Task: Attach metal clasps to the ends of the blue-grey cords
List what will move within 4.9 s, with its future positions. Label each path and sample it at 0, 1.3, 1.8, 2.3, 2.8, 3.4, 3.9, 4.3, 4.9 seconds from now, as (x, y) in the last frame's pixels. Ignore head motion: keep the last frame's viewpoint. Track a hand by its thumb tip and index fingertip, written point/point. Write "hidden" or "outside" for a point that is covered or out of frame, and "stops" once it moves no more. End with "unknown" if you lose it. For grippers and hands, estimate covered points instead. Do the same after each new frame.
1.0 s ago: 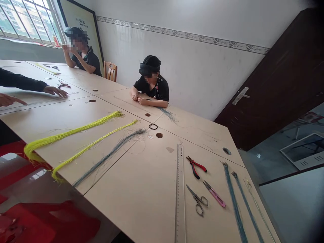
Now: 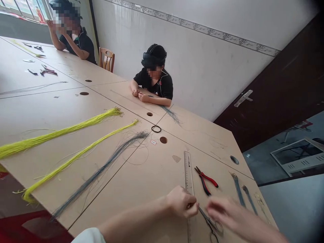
left hand: (199, 208)/(189, 209) (195, 206)/(190, 205) (195, 206)/(191, 204) (202, 205)/(194, 203) (201, 204)/(195, 202) (199, 203)/(200, 199) (200, 206)/(194, 205) stops

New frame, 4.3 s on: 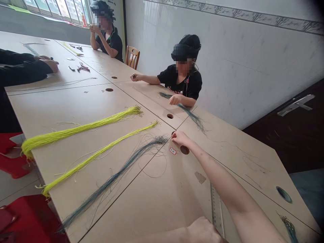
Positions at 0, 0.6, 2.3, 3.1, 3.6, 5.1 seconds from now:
left hand: outside outside (232, 239)/(220, 235) (229, 223)/(218, 222) outside unknown

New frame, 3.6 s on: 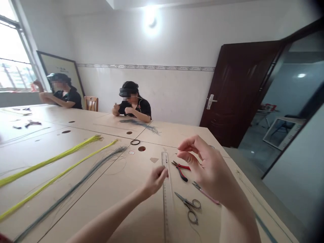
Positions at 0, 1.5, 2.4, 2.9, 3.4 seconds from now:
thin blue-grey cord with metal end: hidden (161, 178) (162, 168) (162, 171) (162, 173)
thin blue-grey cord with metal end: (178, 151) (163, 174) (162, 164) (163, 165) (164, 166)
left hand: (170, 167)/(165, 176) (152, 178)/(152, 189) (155, 173)/(156, 181) (159, 173)/(162, 179) (156, 174)/(160, 185)
right hand: (181, 151)/(181, 153) (162, 182)/(161, 175) (163, 171)/(162, 174) (163, 172)/(161, 176) (166, 178)/(162, 176)

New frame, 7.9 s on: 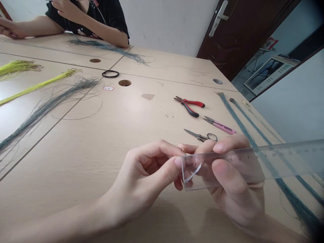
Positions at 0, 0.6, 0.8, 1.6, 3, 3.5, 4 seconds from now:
clear plastic ruler: (258, 163) (259, 164) (262, 166) (272, 163) (164, 137) stops
thin blue-grey cord with metal end: (183, 153) (183, 154) (183, 154) (180, 151) (188, 163) (189, 165) (190, 170)
left hand: (185, 159)/(196, 172) (184, 161)/(197, 172) (185, 161)/(198, 172) (180, 154)/(187, 163) (187, 164)/(187, 176) (184, 166)/(184, 175) (189, 170)/(188, 184)
right hand: (216, 161)/(230, 156) (218, 161)/(233, 158) (218, 162)/(232, 159) (233, 155)/(239, 161) (195, 160)/(190, 165) (195, 163)/(195, 174) (194, 169)/(197, 181)

